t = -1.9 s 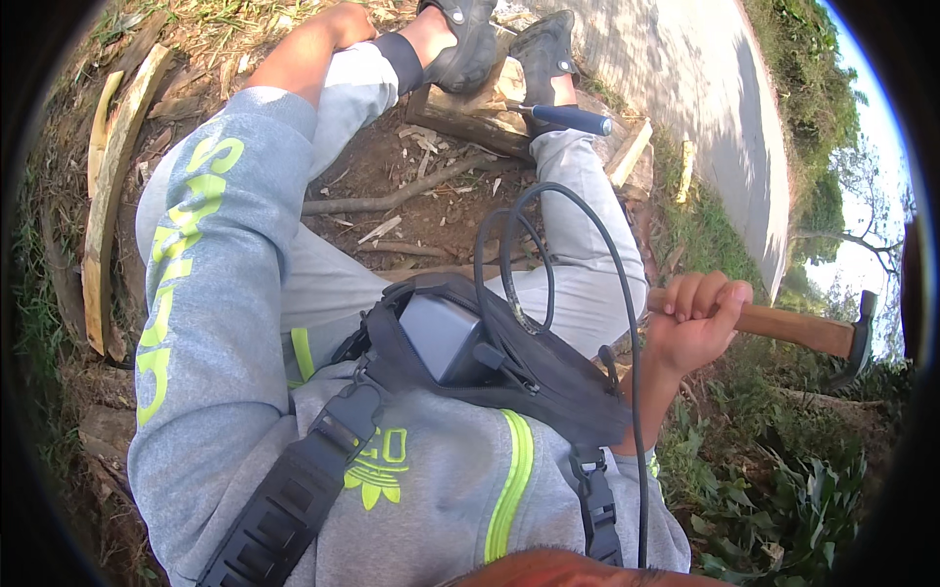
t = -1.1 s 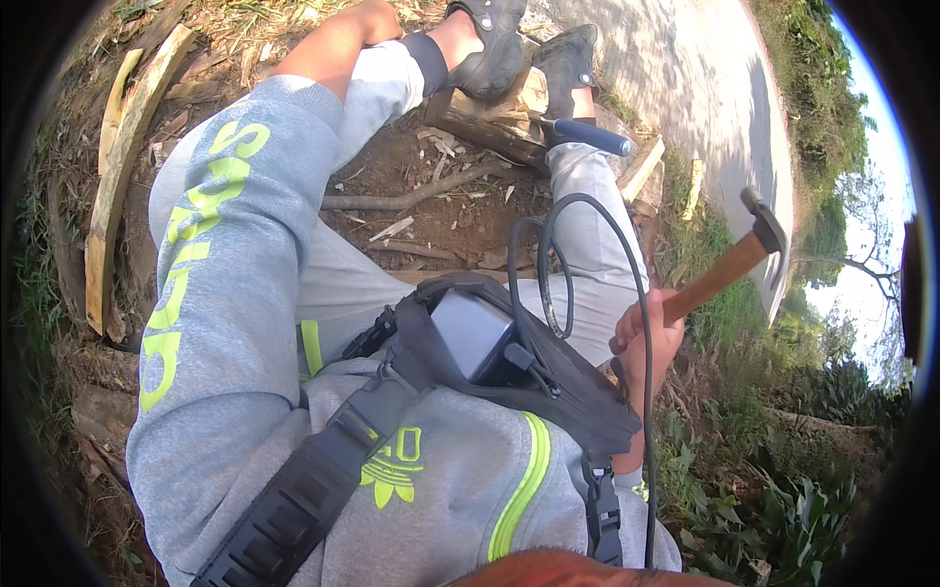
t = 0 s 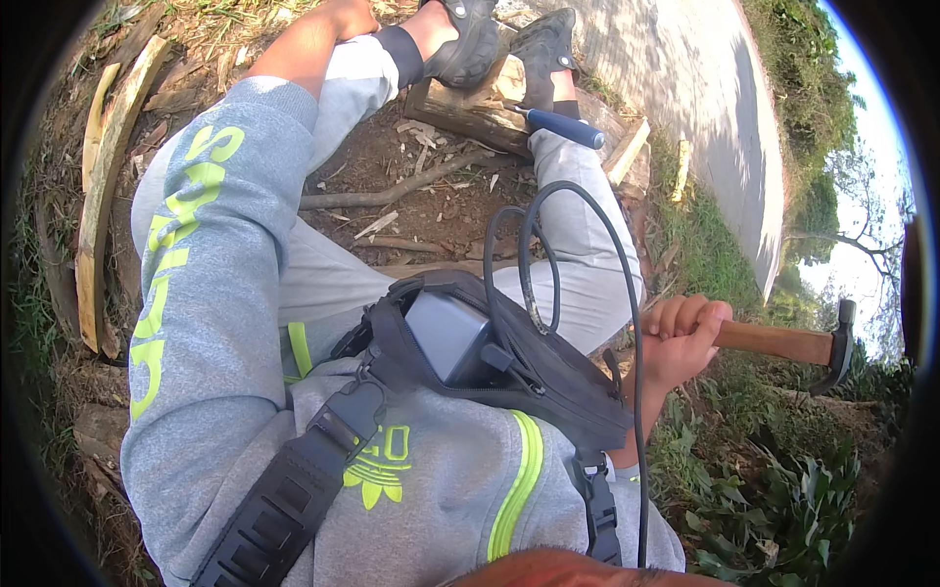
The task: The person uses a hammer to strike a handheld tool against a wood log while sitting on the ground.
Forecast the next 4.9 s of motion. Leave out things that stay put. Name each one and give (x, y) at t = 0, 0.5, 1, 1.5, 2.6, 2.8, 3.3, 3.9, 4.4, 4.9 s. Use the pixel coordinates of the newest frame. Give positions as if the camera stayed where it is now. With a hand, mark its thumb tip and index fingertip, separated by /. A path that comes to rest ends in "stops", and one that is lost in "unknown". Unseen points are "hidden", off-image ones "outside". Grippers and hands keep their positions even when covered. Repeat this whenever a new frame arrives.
claw hammer with wooden handle: (786, 343) (776, 359) (735, 356) (690, 290) (594, 227) (782, 315) (736, 334) (678, 270) (662, 256) (717, 251)
small block of wood: (496, 87) (496, 87) (496, 87) (496, 87) (496, 87) (496, 87) (496, 87) (523, 82) (510, 71) (497, 74)
left hand: (368, 33)/(365, 33) (374, 36)/(369, 32) (386, 41)/(382, 35) (383, 42)/(378, 33) (383, 35)/(378, 28) (372, 36)/(364, 33) (428, 16)/outside (502, 99)/(525, 75) (496, 87)/(515, 62) outside
right hand: (690, 290)/(676, 304) (680, 278)/(658, 297) (653, 291)/(638, 310) (619, 282)/(608, 302) (554, 277)/(559, 299) (709, 286)/(690, 310) (671, 308)/(659, 328) (622, 274)/(616, 298) (609, 265)/(604, 284) (649, 231)/(636, 255)

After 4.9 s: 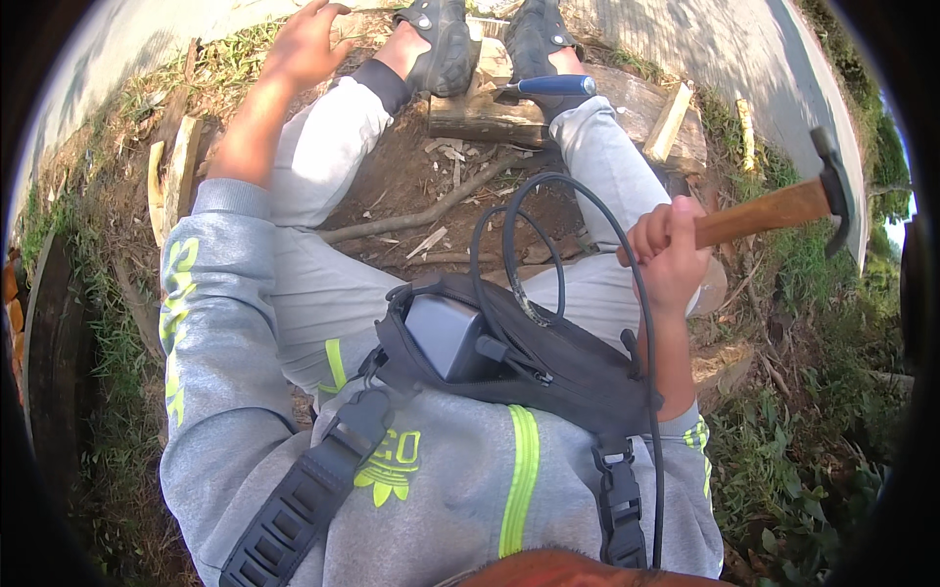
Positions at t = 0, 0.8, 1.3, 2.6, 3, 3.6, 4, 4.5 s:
claw hammer with wooden handle: (764, 214) (812, 263) (824, 260) (629, 196) (672, 135) (524, 99) (516, 107) (567, 139)
chisel with blue handle: (546, 87) (546, 87) (546, 87) (546, 87) (571, 88) (521, 95) (484, 102) hidden
left hand: (350, 42)/(344, 10) (335, 102)/(326, 99) (340, 100)/(330, 95) (336, 87)/(328, 75) (633, 87)/(606, 57) (538, 58)/(508, 115) (530, 53)/(506, 106) outside/(520, 62)
right hand: (676, 204)/(667, 236) (719, 243)/(706, 274) (734, 249)/(719, 283) (580, 252)/(586, 268) (653, 179)/(627, 192) (532, 143)/(516, 162) (525, 146)/(517, 166) (562, 157)/(537, 188)

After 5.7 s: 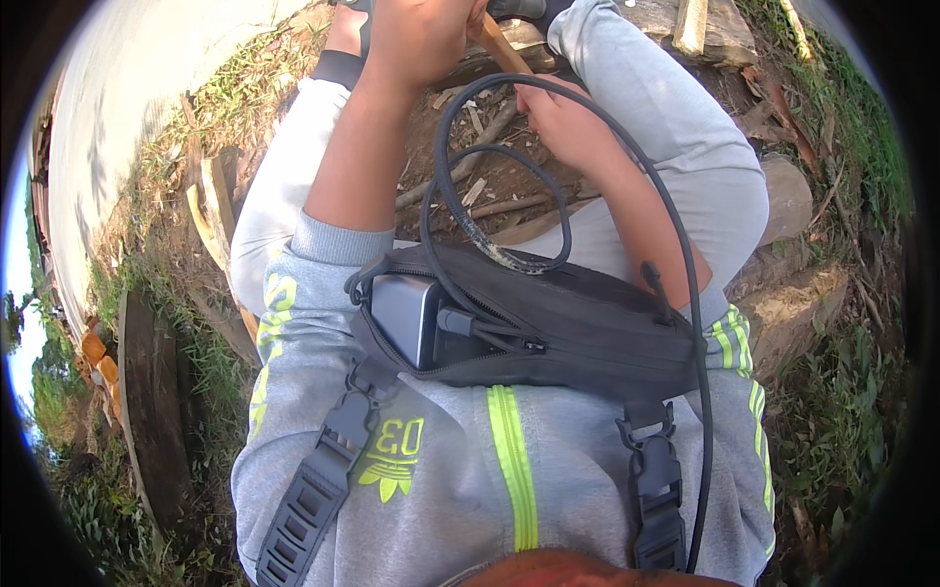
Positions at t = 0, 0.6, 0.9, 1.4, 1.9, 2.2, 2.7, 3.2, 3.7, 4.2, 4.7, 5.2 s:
claw hammer with wooden handle: (502, 48) (501, 32) (491, 39) (502, 55) (547, 22) outside (471, 13) (493, 9) (488, 5) outside (478, 12) outside
chisel with blue handle: hidden hidden (402, 75) (407, 31) outside outside outside outside outside outside outside hidden
left hand: outside/(470, 12) (499, 106)/(440, 108) (475, 50)/(444, 89) (497, 41)/(466, 86) outside outside outside outside outside outside outside outside
right hand: (523, 74)/(526, 106) (537, 87)/(536, 120) (530, 83)/(544, 105) (528, 90)/(551, 104) (564, 74)/(556, 105) (558, 46)/(544, 66) (492, 60)/(501, 69) (492, 57)/(496, 63) (485, 56)/(496, 59) (491, 52)/(499, 55) (496, 54)/(502, 65) (597, 17)/(581, 42)

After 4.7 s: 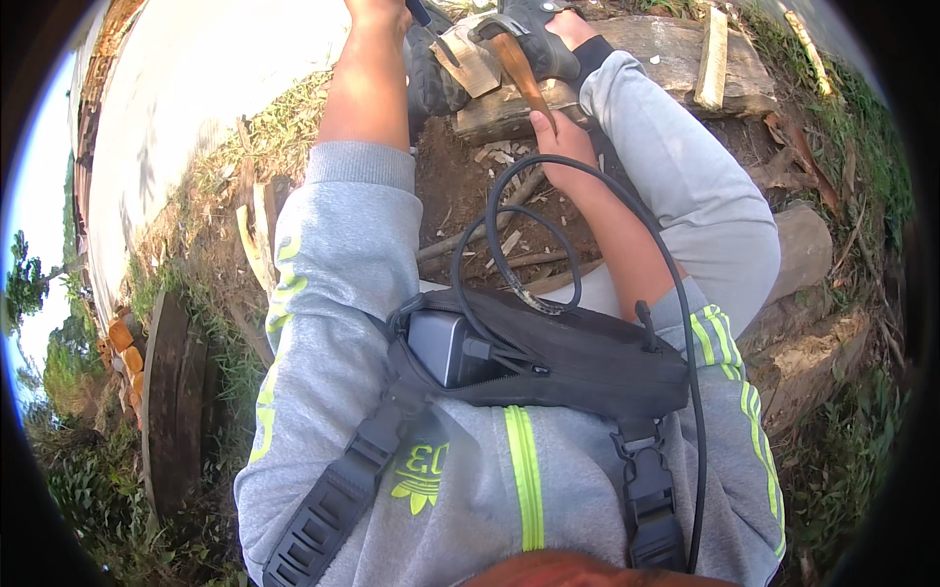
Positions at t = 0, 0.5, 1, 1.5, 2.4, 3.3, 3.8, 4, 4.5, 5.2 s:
claw hammer with wooden handle: (519, 70) (626, 37) (623, 33) (530, 68) (515, 61) (678, 107) (699, 102) (792, 95) hidden outside
chisel with blue handle: (421, 18) hidden hidden hidden hidden (446, 46) (479, 59) (462, 92) stops
left hand: outside (522, 6)/(516, 21) (475, 13)/(474, 60) (464, 25)/(463, 78) (573, 121)/(555, 133) (592, 12)/(568, 26) (570, 50)/(538, 15) (408, 66)/(385, 45) (377, 119)/(373, 124) (380, 116)/(377, 121)
right hand: (535, 113)/(541, 122) (624, 80)/(610, 104) (624, 83)/(612, 110) (565, 113)/(571, 133) (568, 140)/(582, 143) (692, 158)/(681, 189) (711, 168)/(692, 197) (761, 165)/(721, 183) unknown

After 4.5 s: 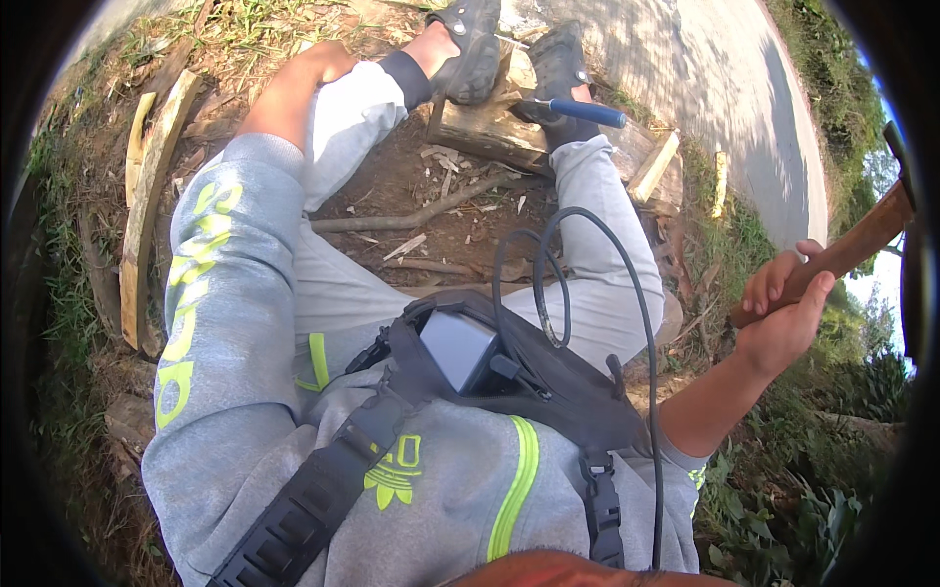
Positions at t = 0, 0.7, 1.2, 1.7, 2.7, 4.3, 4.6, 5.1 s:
claw hammer with wooden handle: (852, 247) (754, 124) (694, 174) (692, 193) (634, 169) (577, 189) (564, 181) (564, 155)
chisel with blue handle: (577, 110) (577, 110) (577, 110) (577, 110) (568, 179) (567, 99) (551, 66) (544, 57)
left hand: (358, 69)/(344, 72) (366, 68)/(353, 71) (361, 69)/(353, 70) (359, 75)/(346, 74) (545, 168)/(550, 184) (540, 109)/(508, 91) (539, 76)/(499, 68) (541, 60)/(504, 64)
right hand: (829, 275)/(796, 249) (751, 203)/(735, 219) (711, 246)/(696, 265) (687, 270)/(673, 284) (623, 225)/(606, 242) (571, 240)/(565, 242) (556, 232)/(554, 232) (553, 206)/(554, 209)

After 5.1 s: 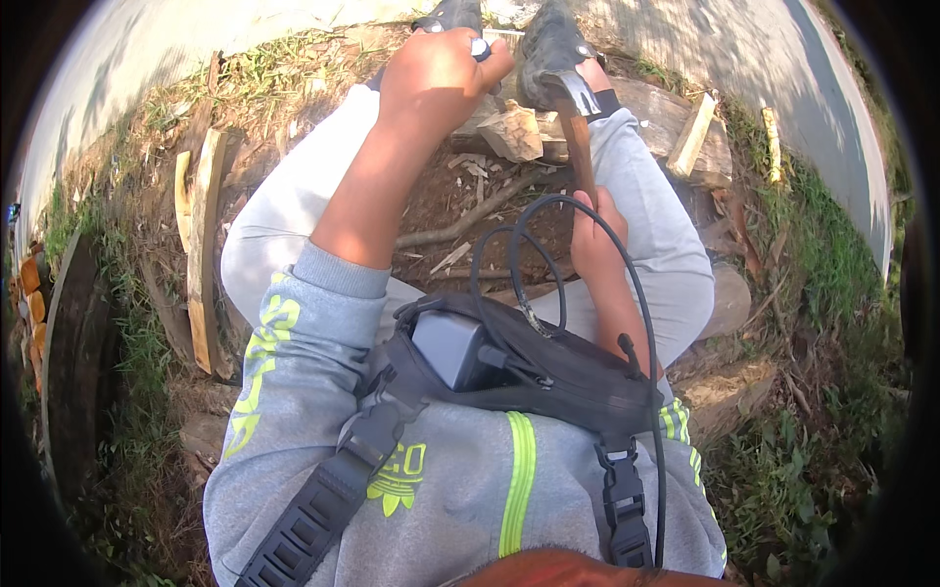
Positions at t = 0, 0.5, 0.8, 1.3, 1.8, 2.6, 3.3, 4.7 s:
claw hammer with wooden handle: (576, 141) (570, 141) (573, 129) (564, 144) (565, 142) (634, 157) (537, 186) (572, 186)
chisel with blue handle: (480, 51) (477, 61) (476, 64) (468, 66) (472, 71) (437, 122) (429, 139) (364, 147)
left hand: (506, 50)/(476, 64) (500, 46)/(477, 59) (499, 49)/(477, 65) (496, 52)/(473, 58) (483, 51)/(468, 63) (437, 96)/(421, 108) (461, 118)/(457, 139) (446, 87)/(448, 118)
right hand: (574, 197)/(579, 200) (585, 186)/(593, 190) (589, 176)/(598, 182) (577, 187)/(589, 193) (578, 184)/(589, 188) (625, 210)/(608, 227) (559, 235)/(563, 255) (576, 234)/(583, 251)

